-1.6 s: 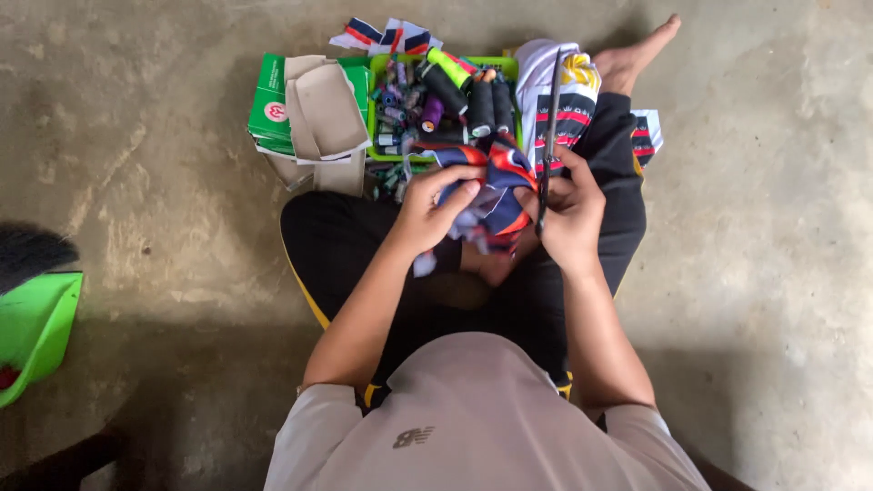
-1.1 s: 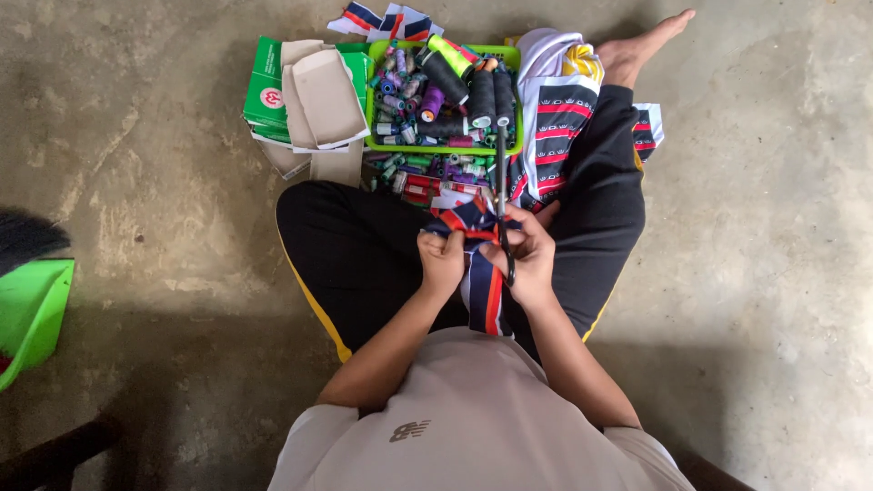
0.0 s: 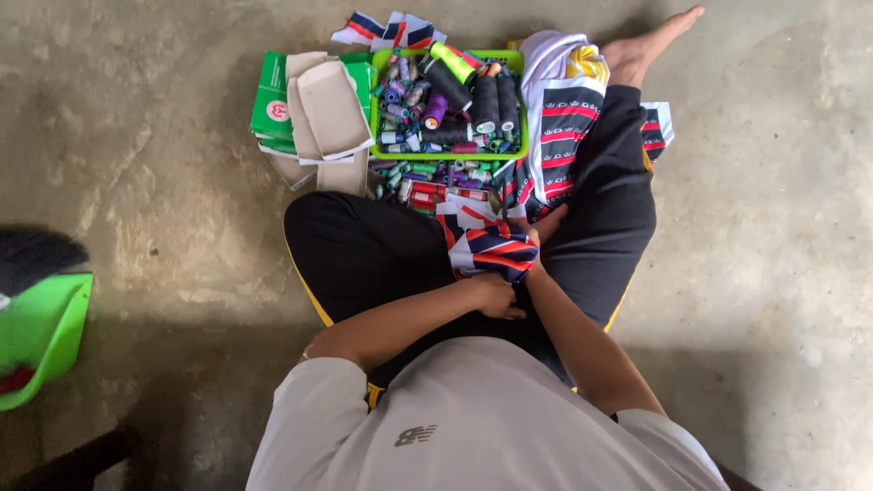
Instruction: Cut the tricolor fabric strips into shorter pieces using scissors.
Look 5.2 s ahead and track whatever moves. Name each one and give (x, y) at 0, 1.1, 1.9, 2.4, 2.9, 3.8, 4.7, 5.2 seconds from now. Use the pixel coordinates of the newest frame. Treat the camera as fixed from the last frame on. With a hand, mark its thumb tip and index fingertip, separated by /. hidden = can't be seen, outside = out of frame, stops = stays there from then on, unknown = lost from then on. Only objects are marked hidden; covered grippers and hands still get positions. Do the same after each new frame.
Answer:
black-handled scissors: (505, 215) (507, 218) (521, 219) (567, 242) (597, 224) (526, 227) (589, 212) (595, 209)
navy, red and white striped fabric: (488, 248) (478, 251) (481, 240) (515, 275) (541, 260) (490, 259) (524, 267) (489, 245)
left hand: (526, 316)/(500, 310) (458, 222)/(458, 211) (433, 224)/(452, 203) (453, 282)/(485, 290) (478, 237)/(502, 239) (467, 238)/(487, 223) (472, 237)/(484, 222) (480, 216)/(477, 167)
right hand: (491, 229)/(496, 217) (487, 240)/(504, 223) (504, 254)/(520, 220) (544, 288)/(548, 230) (572, 271)/(582, 220) (516, 273)/(519, 220) (559, 262)/(584, 207) (564, 240)/(603, 197)

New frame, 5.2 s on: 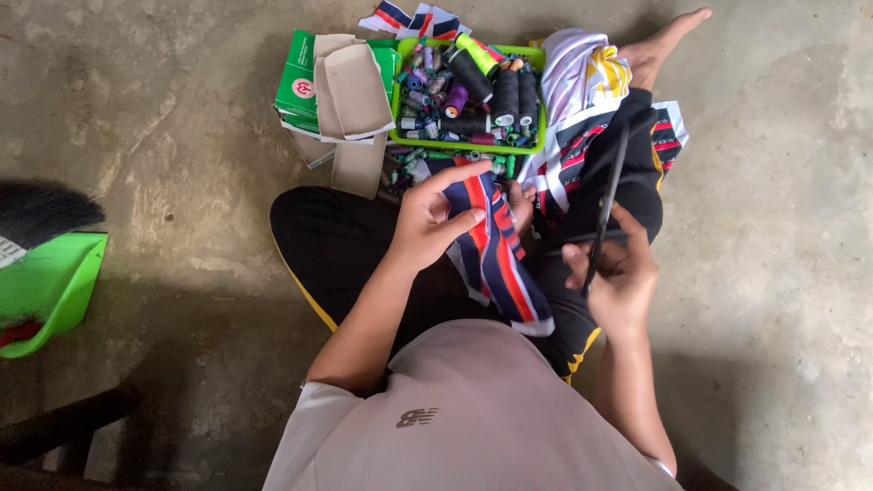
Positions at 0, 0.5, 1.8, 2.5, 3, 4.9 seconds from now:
black-handled scissors: (603, 218) (522, 290) (510, 295) (509, 296) (508, 293) (507, 303)
navy, red and white striped fabric: (494, 245) (473, 212) (476, 229) (473, 230) (473, 231) (472, 239)
left hand: (487, 216)/(488, 165) (485, 209)/(470, 140) (484, 254)/(471, 182) (482, 258)/(467, 187) (489, 261)/(472, 188) (480, 259)/(474, 198)
right hand: (569, 248)/(612, 207) (519, 339)/(510, 271) (500, 345)/(506, 274) (494, 341)/(503, 276) (495, 340)/(505, 279) (496, 355)/(499, 287)

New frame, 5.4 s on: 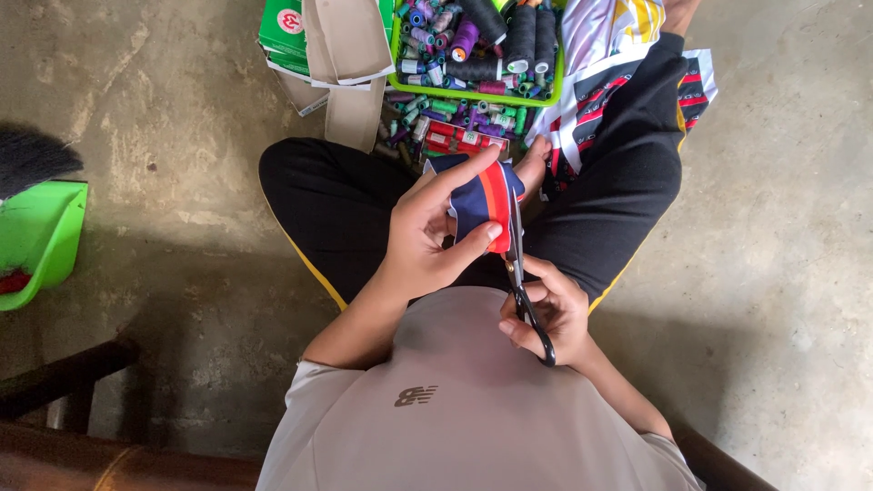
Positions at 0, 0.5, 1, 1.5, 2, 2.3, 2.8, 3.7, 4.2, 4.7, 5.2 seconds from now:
black-handled scissors: (516, 273) (518, 271) (517, 272) (516, 272) (516, 271) (514, 271) (513, 271) (495, 268) (528, 208) (531, 214) (477, 232)
navy, red and white striped fabric: (484, 202) (486, 201) (488, 202) (488, 202) (489, 201) (485, 202) (480, 204) (462, 201) (458, 202) (457, 201) (505, 231)
left hand: (489, 228)/(483, 159) (491, 226)/(482, 157) (490, 225)/(481, 158) (490, 227)/(479, 158) (491, 226)/(482, 156) (485, 226)/(477, 157) (477, 224)/(468, 153) (454, 180)/(446, 126) (439, 188)/(440, 163) (455, 173)/(472, 160) (506, 215)/(503, 220)
right hand: (499, 324)/(510, 253) (499, 321)/(510, 252) (499, 317)/(511, 253) (499, 312)/(512, 251) (500, 310)/(514, 251) (500, 311)/(511, 253) (498, 312)/(508, 253) (490, 313)/(492, 254) (512, 257)/(532, 204) (550, 263)/(525, 219) (471, 285)/(469, 241)

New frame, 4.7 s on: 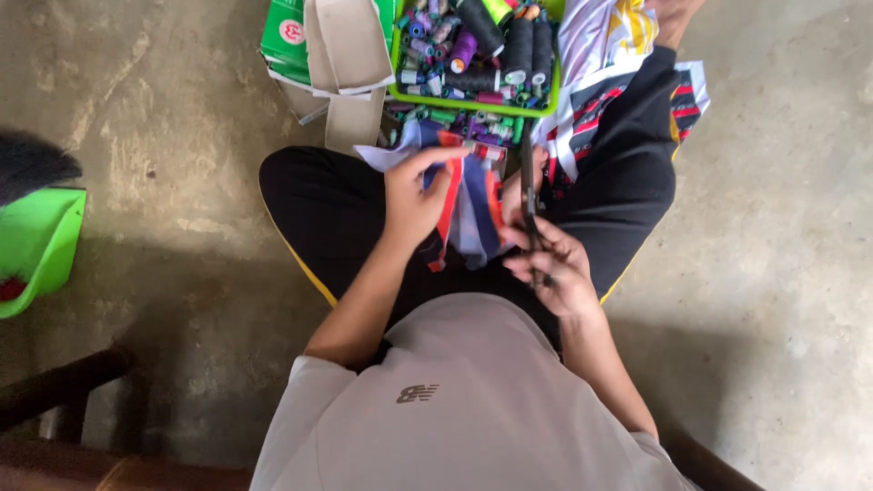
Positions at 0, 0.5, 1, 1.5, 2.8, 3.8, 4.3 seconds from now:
black-handled scissors: (529, 211) (477, 230) (431, 204) (440, 218) (450, 238) (471, 239) (527, 204)
navy, red and white striped fabric: (457, 198) (504, 227) (478, 222) (482, 225) (478, 226) (481, 220) (488, 234)
left hand: (455, 171)/(472, 158) (505, 211)/(502, 217) (460, 181)/(476, 199) (473, 205)/(480, 222) (458, 187)/(474, 205) (439, 175)/(476, 178) (498, 236)/(510, 223)
right hand: (549, 259)/(524, 217) (472, 283)/(469, 239) (531, 252)/(554, 212) (555, 274)/(537, 270) (505, 250)/(498, 267) (476, 302)/(464, 240) (493, 256)/(515, 203)

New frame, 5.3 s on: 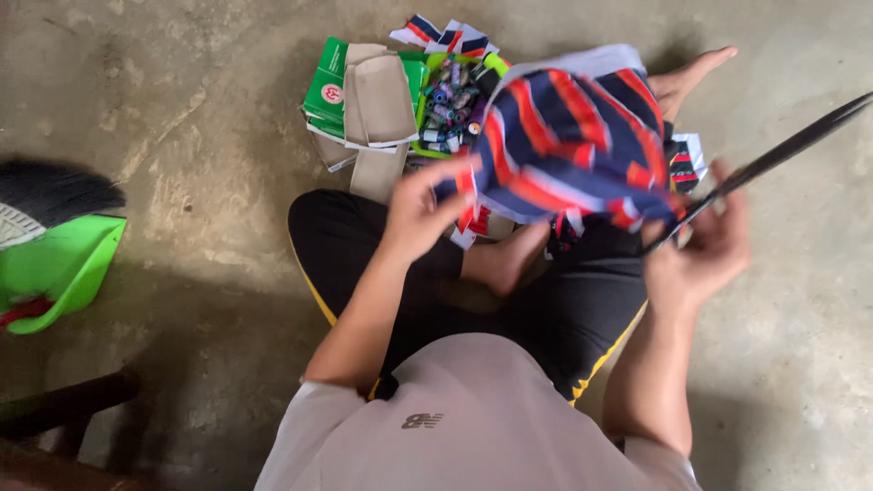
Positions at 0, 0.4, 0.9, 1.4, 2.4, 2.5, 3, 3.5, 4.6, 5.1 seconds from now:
black-handled scissors: (737, 180) (573, 275) (568, 250) (524, 267) (531, 290) (531, 292) (520, 303) (524, 310) (528, 318) (526, 319)
navy, red and white striped fabric: (573, 143) (530, 254) (534, 241) (538, 238) (527, 217) (518, 218) (510, 230) (506, 229) (507, 245) (503, 247)
left hand: (473, 198)/(478, 169) (468, 280)/(469, 277) (486, 222)/(498, 194) (481, 265)/(491, 250) (497, 210)/(503, 165) (501, 213)/(508, 164) (501, 246)/(512, 183) (493, 249)/(504, 183) (513, 283)/(509, 191) (511, 284)/(506, 189)
right hand: (654, 215)/(705, 168) (554, 288)/(568, 271) (567, 276)/(553, 256) (533, 294)/(512, 261) (539, 337)/(526, 281) (541, 345)/(524, 285) (529, 357)/(516, 295) (535, 363)/(522, 302) (535, 381)/(522, 297) (529, 384)/(520, 299)

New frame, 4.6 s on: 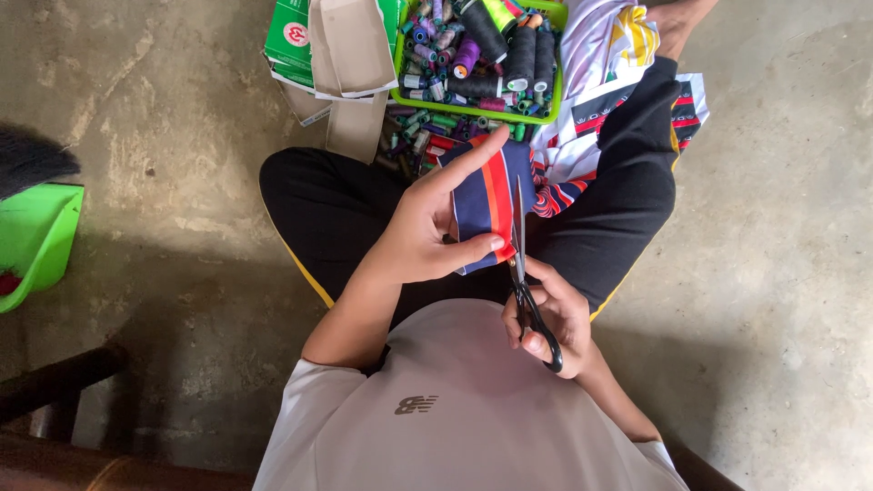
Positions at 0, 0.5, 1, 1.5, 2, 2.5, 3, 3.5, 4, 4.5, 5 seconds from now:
navy, red and white striped fabric: (498, 198) (494, 201) (491, 205) (490, 207) (490, 210) (490, 213) (490, 215) (502, 227) stops
left hand: (505, 241)/(500, 134) (503, 242)/(497, 131) (498, 245)/(492, 133) (496, 252)/(490, 141) (494, 256)/(487, 145) (498, 264)/(491, 151) (499, 272)/(500, 159) (499, 282)/(508, 169) (494, 286)/(508, 174) stops
right hand: (529, 344)/(515, 254) (522, 346)/(512, 256) (518, 348)/(512, 260) (512, 350)/(509, 261) (508, 348)/(506, 263) (505, 349)/(505, 267) (500, 346)/(503, 267) (523, 354)/(511, 257) (523, 356)/(507, 262) (521, 352)/(509, 270) (518, 352)/(507, 272)

